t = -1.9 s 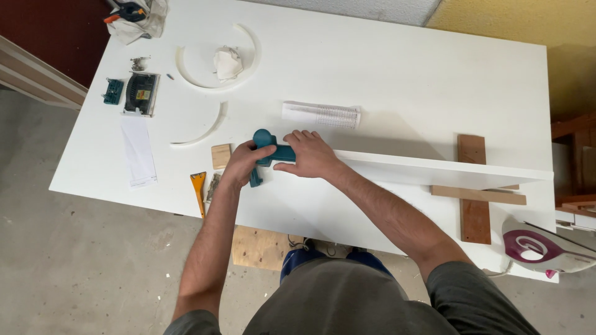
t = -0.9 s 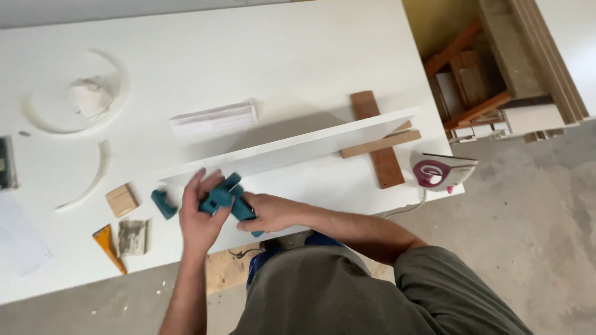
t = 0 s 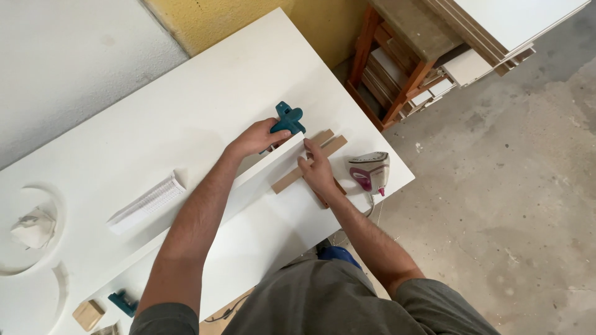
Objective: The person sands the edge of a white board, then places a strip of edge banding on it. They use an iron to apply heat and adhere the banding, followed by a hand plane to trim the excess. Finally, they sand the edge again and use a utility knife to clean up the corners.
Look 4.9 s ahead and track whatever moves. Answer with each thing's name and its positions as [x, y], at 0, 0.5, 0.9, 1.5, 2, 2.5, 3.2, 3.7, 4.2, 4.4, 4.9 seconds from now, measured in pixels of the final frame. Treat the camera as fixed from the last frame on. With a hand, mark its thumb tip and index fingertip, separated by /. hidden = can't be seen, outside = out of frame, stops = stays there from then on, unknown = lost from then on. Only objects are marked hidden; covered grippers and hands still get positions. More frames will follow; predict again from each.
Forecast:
teal end cutter with handle and knob: [287, 122] [286, 122] [299, 132] [300, 134] [304, 118] [202, 223] outside outside stops
long white board: [233, 194] [236, 193] [235, 210] [201, 225] [191, 228] [193, 222] [193, 222] [216, 206] [197, 239] [199, 256] [196, 262]
left hand: [294, 132]/[284, 131] [294, 130]/[286, 134] [302, 143]/[293, 135] [295, 150]/[285, 137] [299, 133]/[294, 115] [208, 227]/[189, 217] outside outside [71, 321]/[110, 299] [69, 332]/[106, 316] outside/[98, 320]
right hand: [301, 158]/[307, 139] [300, 160]/[306, 140] [302, 158]/[305, 138] [306, 125]/[307, 130] [318, 108]/[312, 111] [252, 200]/[266, 215] [244, 244]/[245, 235] [230, 195]/[232, 184] [217, 230]/[207, 223] [219, 248]/[213, 240] [219, 253]/[212, 245]

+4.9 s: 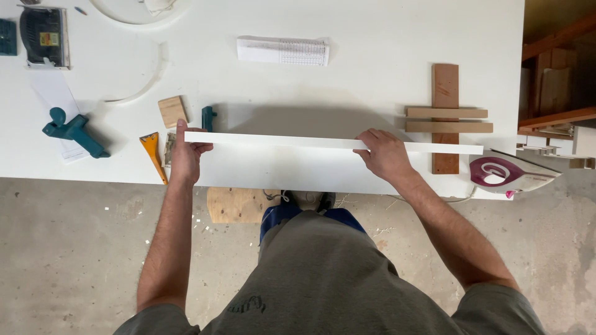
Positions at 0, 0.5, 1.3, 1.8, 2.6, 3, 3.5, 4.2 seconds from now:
long white board: [331, 143] [324, 169] [315, 170] [316, 161] [310, 160] stops
tiny metal blade: [81, 10] [81, 10] [81, 10] hidden hidden hidden [234, 136] hidden
left hand: [178, 122]/[205, 130] [255, 190]/[276, 197] [271, 192]/[273, 196] [271, 185]/[273, 187] [82, 10]/outside [80, 12]/[79, 6] [232, 131]/[234, 129] [239, 141]/[238, 133]
right hand: [358, 151]/[360, 140] [353, 187]/[347, 183] [373, 201]/[371, 201] [373, 191]/[371, 189] [247, 229]/[249, 235] [190, 197]/[187, 205] [233, 139]/[236, 134] [273, 139]/[277, 135]

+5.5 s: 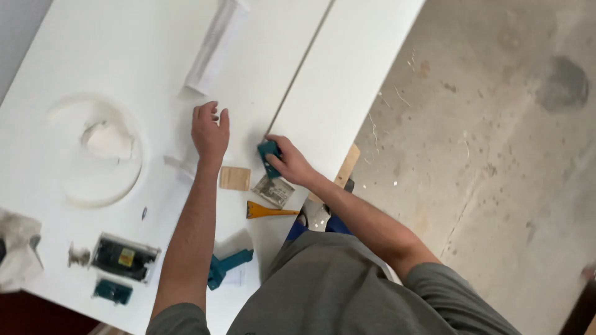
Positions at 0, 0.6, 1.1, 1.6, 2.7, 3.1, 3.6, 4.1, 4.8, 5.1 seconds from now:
small teal rectangular edge trimmer: [270, 157] [336, 189] [339, 182] [372, 107] outside [422, 103] [434, 163] [439, 189] [235, 152] [177, 143]
left hand: [225, 111]/[215, 105] [338, 76]/[325, 51] [338, 75]/[326, 49] [341, 82]/[334, 52] [343, 81]/[340, 51] [339, 82]/[338, 54] [413, 168]/[437, 131] [499, 69]/[511, 5] [253, 151]/[228, 145] [190, 146]/[161, 137]
right hand: [268, 154]/[267, 134] [341, 183]/[343, 175] [340, 175]/[343, 169] [372, 99]/[378, 93] outside [425, 91]/[421, 97] [434, 165]/[442, 146] [440, 186]/[444, 175] [324, 199]/[322, 190] [247, 195]/[244, 179]

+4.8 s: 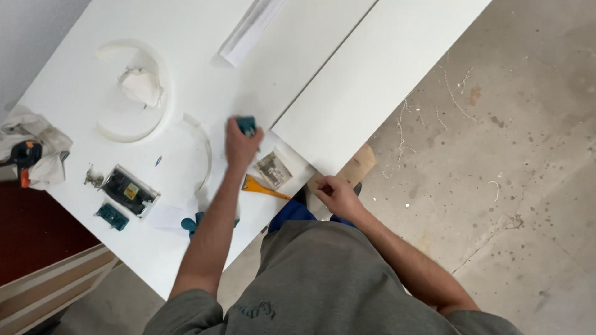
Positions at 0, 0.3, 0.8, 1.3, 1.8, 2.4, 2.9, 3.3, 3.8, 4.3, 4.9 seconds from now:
small teal rectangular edge trimmer: [246, 126] [202, 104] [203, 111] stops
small wooden sanding block: [240, 147] [235, 147] [264, 157] [266, 163] [296, 163] [363, 156] [367, 148] [369, 150] [374, 160] [400, 112] [365, 147]
worn piece of sandpaper: [274, 168] [274, 168] [274, 168] [263, 165] [307, 147] [366, 152] [354, 146] [358, 146] [356, 163] [383, 118] [347, 155]
left hand: [263, 130]/[242, 117] [212, 111]/[189, 95] [223, 123]/[213, 119] [266, 164]/[266, 158] [297, 165]/[298, 155] [351, 162]/[352, 150] [362, 160]/[359, 148] [365, 161]/[358, 153] [373, 132]/[377, 112] [385, 81]/[382, 44] [383, 77]/[380, 43]
right hand: [316, 193]/[317, 185] [248, 169]/[250, 153] [266, 167]/[277, 155] [269, 178]/[276, 163] [289, 174]/[301, 151] [343, 163]/[375, 149] [347, 163]/[369, 146] [351, 164]/[370, 148] [356, 170]/[367, 160] [383, 123]/[390, 114] [347, 160]/[358, 149]

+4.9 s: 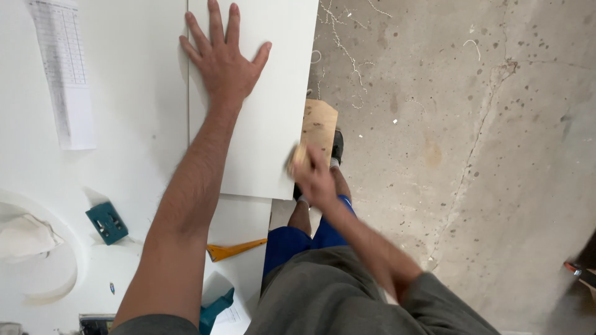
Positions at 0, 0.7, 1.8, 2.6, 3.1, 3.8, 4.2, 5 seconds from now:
small wooden sanding block: [299, 159] [303, 135] outside outside outside outside outside [305, 121]
worn piece of sandpaper: [291, 163] [294, 141] [310, 6] outside outside outside outside [296, 122]
left hand: [269, 44]/[233, 4] [265, 42]/[225, 6] [267, 57]/[240, 9] [272, 57]/[243, 14] [271, 54]/[241, 10] [271, 55]/[241, 6] [270, 56]/[239, 9] [270, 41]/[241, 3]
right hand: [293, 170]/[297, 151] [299, 144]/[305, 123] [313, 18]/outside outside outside outside outside [298, 135]/[296, 126]

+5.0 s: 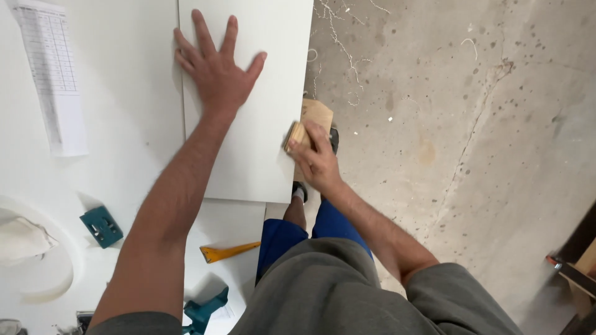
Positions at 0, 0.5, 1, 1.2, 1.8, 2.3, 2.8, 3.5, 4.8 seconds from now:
small wooden sanding block: [298, 137] [291, 196] [225, 231] [230, 227] stops
worn piece of sandpaper: [289, 138] [282, 197] [219, 224] [248, 225] stops
yellow razor scraper: [225, 251] [225, 251] [225, 251] [225, 251] [267, 238] [283, 224] [287, 194] [303, 73] outside
left hand: [263, 54]/[232, 17] [262, 55]/[230, 35] [261, 55]/[228, 36] [262, 57]/[230, 36] [262, 55]/[224, 34] [262, 55]/[230, 35] [262, 55]/[229, 24] [261, 62]/[233, 31] [261, 61]/[235, 29]
right hand: [291, 149]/[289, 141] [287, 208]/[284, 202] [226, 239]/[218, 239] [223, 235]/[213, 231] [262, 251]/[267, 243] [282, 219]/[281, 217] [286, 187]/[284, 188] [302, 59]/[300, 61] outside

